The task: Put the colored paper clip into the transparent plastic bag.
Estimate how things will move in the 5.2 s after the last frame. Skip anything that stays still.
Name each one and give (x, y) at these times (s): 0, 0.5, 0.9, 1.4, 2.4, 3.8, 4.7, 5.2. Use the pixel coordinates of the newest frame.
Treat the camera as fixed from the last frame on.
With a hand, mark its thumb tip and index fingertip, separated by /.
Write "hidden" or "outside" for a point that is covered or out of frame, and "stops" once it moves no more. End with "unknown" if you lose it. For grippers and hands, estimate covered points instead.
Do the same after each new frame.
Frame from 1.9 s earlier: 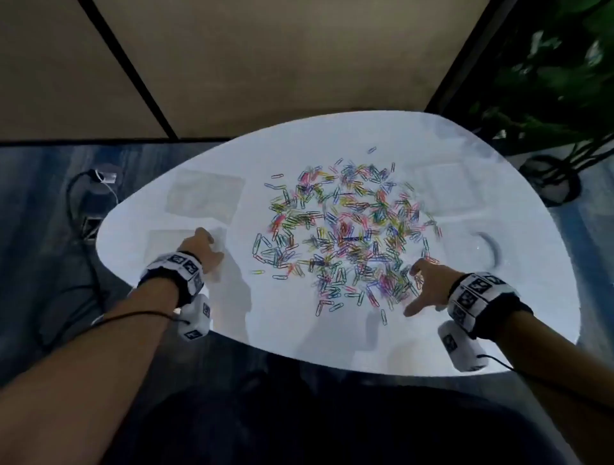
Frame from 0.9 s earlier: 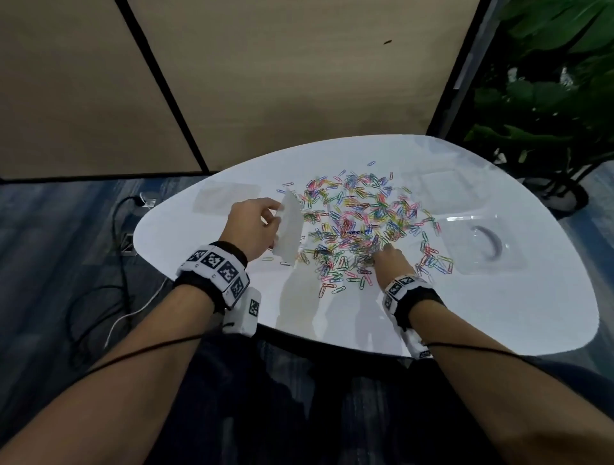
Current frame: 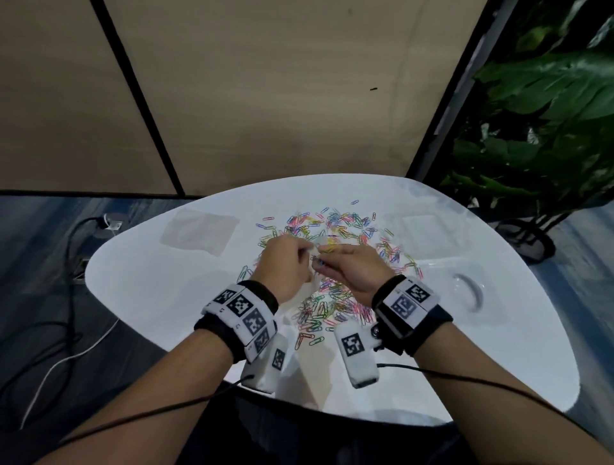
transparent plastic bag: (305, 280) (313, 282) (313, 258) (310, 250) (278, 279) (272, 287) (274, 287) (277, 296)
bunch of colored paper clips: hidden hidden hidden hidden hidden hidden (322, 266) (290, 261)
left hand: (304, 251)/(313, 251) (306, 258)/(318, 259) (300, 243)/(308, 244) (306, 220)/(307, 223) (280, 250)/(277, 268) (265, 257)/(272, 258) (276, 261)/(279, 261) (279, 261)/(291, 265)
right hand: (321, 261)/(318, 257) (323, 267)/(315, 255) (391, 300)/(391, 276) (376, 318)/(394, 294) (319, 247)/(315, 247) (314, 383)/(318, 374) (323, 272)/(322, 271) (295, 265)/(294, 265)

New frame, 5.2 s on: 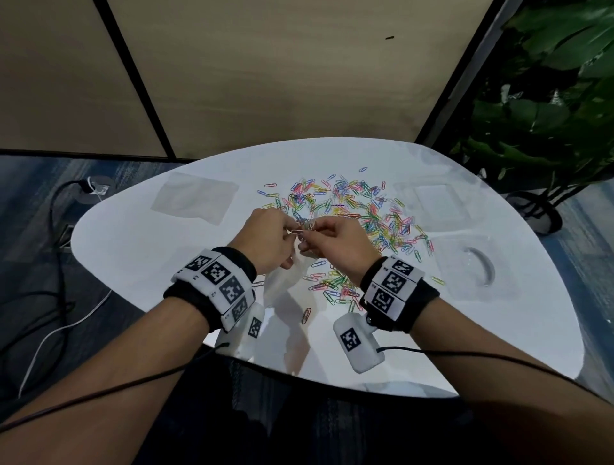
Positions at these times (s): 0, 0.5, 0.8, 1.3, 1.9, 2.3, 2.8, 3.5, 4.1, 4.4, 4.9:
transparent plastic bag: (286, 269) (287, 274) (290, 256) (287, 259) (292, 259) (290, 279) (293, 264) (295, 265) (297, 272) (294, 278) (300, 260)
bunch of colored paper clips: hidden hidden hidden (350, 274) (341, 234) (306, 249) hidden hidden hidden hidden hidden
bunch of colored paper clips: hidden hidden hidden hidden hidden hidden hidden (340, 270) (316, 236) (308, 246) hidden
left hand: (287, 232)/(300, 236) (287, 232)/(302, 239) (282, 229)/(293, 227) (279, 232)/(289, 229) (285, 233)/(295, 231) (299, 237)/(309, 241) (291, 235)/(299, 233) (291, 238)/(298, 250) (299, 235)/(305, 244) (301, 236)/(309, 237) (292, 231)/(301, 227)
right hand: (306, 236)/(304, 236) (313, 250)/(295, 246) (394, 285)/(396, 253) (356, 288)/(348, 265) (349, 232)/(346, 231) (312, 254)/(305, 249) (398, 302)/(407, 264) (353, 269)/(344, 265) (322, 235)/(317, 234) (314, 256)/(307, 248) (369, 243)/(365, 233)

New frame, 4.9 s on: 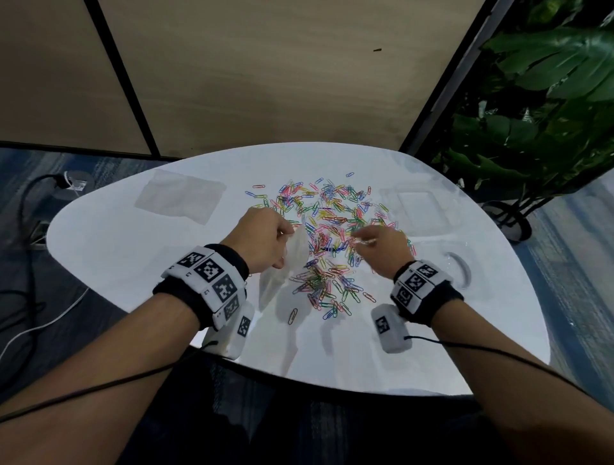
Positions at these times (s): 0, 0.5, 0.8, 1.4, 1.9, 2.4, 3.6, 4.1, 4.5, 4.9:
transparent plastic bag: (288, 261) (286, 262) (284, 262) (288, 261) (284, 277) (294, 271) (294, 260) (294, 259) (292, 268) (291, 270)
bunch of colored paper clips: hidden hidden (378, 232) (364, 232) (303, 248) (308, 240) hidden hidden hidden hidden
bunch of colored paper clips: hidden hidden hidden hidden hidden hidden (346, 250) (355, 227) (299, 229) (303, 238)
left hand: (281, 232)/(290, 228) (284, 233)/(293, 232) (278, 231)/(285, 239) (282, 235)/(290, 235) (291, 232)/(298, 237) (300, 228)/(310, 227) (289, 229)/(293, 222) (289, 232)/(292, 226) (288, 232)/(297, 237) (296, 228)/(302, 227)
right hand: (355, 246)/(352, 236) (382, 249)/(396, 243) (373, 236)/(390, 228) (367, 225)/(367, 231) (303, 251)/(298, 253) (309, 244)/(305, 239) (351, 265)/(344, 245) (350, 231)/(358, 226) (308, 227)/(304, 226) (306, 251)/(301, 241)

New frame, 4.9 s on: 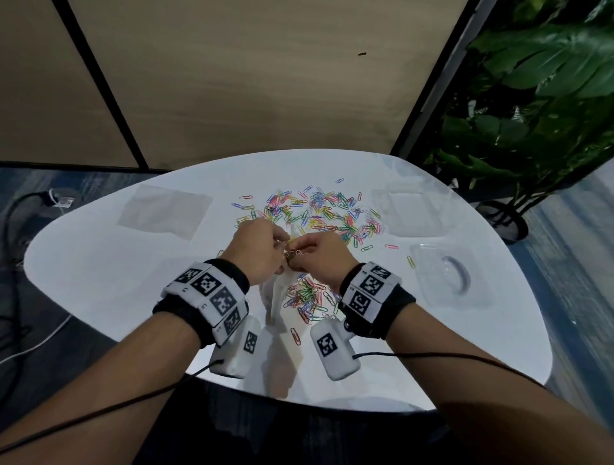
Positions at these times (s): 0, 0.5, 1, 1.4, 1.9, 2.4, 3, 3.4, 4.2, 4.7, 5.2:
transparent plastic bag: (277, 286) (279, 284) (276, 270) (276, 268) (276, 282) (269, 272) (261, 275) (266, 275) (272, 285) (267, 290) (182, 236)
bunch of colored paper clips: hidden hidden hidden (341, 268) (288, 248) hidden hidden hidden hidden hidden hidden
bunch of colored paper clips: hidden hidden hidden hidden hidden hidden (289, 285) (310, 247) (287, 245) hidden hidden
left hand: (280, 242)/(287, 240) (276, 244)/(286, 239) (263, 238)/(273, 233) (263, 240)/(273, 234) (274, 241)/(280, 236) (255, 237)/(265, 233) (250, 245)/(260, 238) (256, 240)/(264, 236) (265, 239)/(276, 237) (262, 248)/(276, 250) (154, 207)/(172, 203)
right hand: (292, 265)/(286, 256) (306, 258)/(291, 260) (336, 294)/(344, 251) (345, 267)/(341, 267) (292, 249)/(288, 244) (339, 315)/(343, 268) (296, 292)/(294, 276) (307, 250)/(309, 250) (282, 248)/(279, 248) (281, 255)/(269, 253) (245, 262)/(245, 244)

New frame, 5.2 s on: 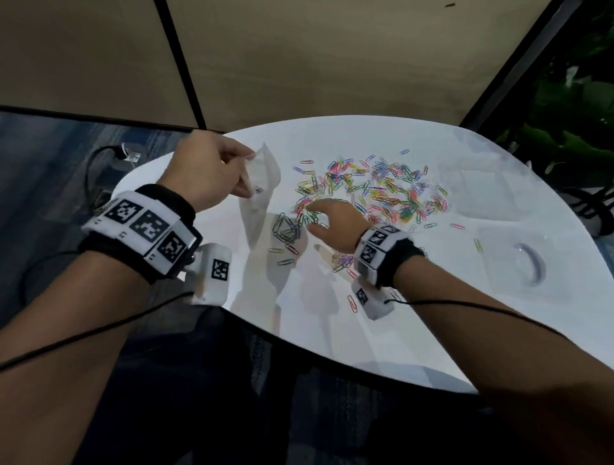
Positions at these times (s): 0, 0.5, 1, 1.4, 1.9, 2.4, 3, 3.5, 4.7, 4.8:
transparent plastic bag: (258, 190) (234, 213) (253, 216) (264, 234) (263, 221) (254, 213) (275, 222) (274, 233) (235, 209) (238, 212)
bunch of colored paper clips: hidden hidden (319, 214) (277, 214) hidden hidden hidden hidden hidden hidden
bunch of colored paper clips: hidden hidden hidden hidden hidden hidden (341, 229) (295, 201) hidden hidden
left hand: (236, 158)/(251, 156) (209, 182)/(229, 180) (234, 188)/(256, 187) (258, 192)/(273, 194) (241, 186)/(260, 189) (236, 190)/(252, 186) (260, 191)/(275, 191) (271, 192)/(284, 192) (216, 185)/(234, 185) (220, 188)/(237, 188)
right hand: (308, 224)/(308, 207) (293, 257)/(281, 237) (322, 215)/(320, 215) (284, 212)/(282, 215) (302, 188)/(289, 186) (303, 282)/(285, 252) (345, 225)/(342, 220) (297, 207)/(296, 203) (269, 248)/(257, 222) (274, 242)/(267, 216)

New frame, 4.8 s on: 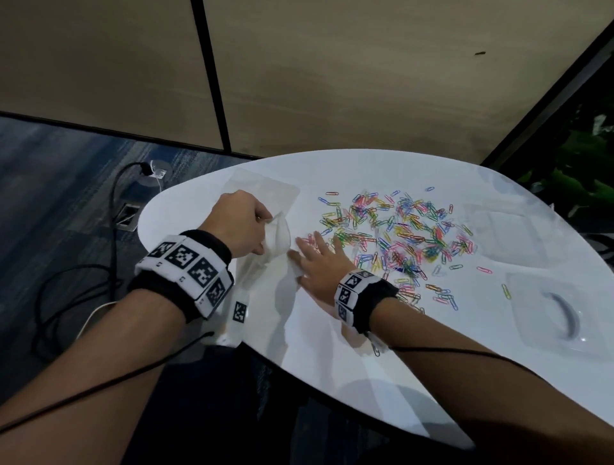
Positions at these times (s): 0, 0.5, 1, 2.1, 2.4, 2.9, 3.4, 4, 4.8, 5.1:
transparent plastic bag: (269, 244) (297, 252) (319, 246) (291, 246) (305, 257) (326, 265) (342, 269) (338, 282) (323, 270) (328, 273)
bunch of colored paper clips: hidden (348, 259) (339, 216) hidden hidden hidden hidden hidden hidden hidden
bunch of colored paper clips: hidden hidden hidden hidden hidden (374, 265) (368, 244) hidden hidden hidden
left hand: (253, 220)/(269, 220) (285, 227)/(299, 229) (308, 225)/(318, 225) (273, 213)/(287, 215) (287, 221)/(303, 221) (319, 231)/(331, 232) (342, 237)/(351, 239) (340, 237)/(353, 241) (318, 237)/(325, 242) (331, 238)/(331, 245)
right hand: (298, 274)/(291, 246) (356, 257)/(352, 258) (350, 212)/(342, 209) (315, 275)/(306, 254) (350, 287)/(345, 256) (385, 268)/(381, 269) (366, 254)/(368, 250) (358, 259)/(345, 258) (383, 302)/(373, 284) (399, 274)/(394, 277)

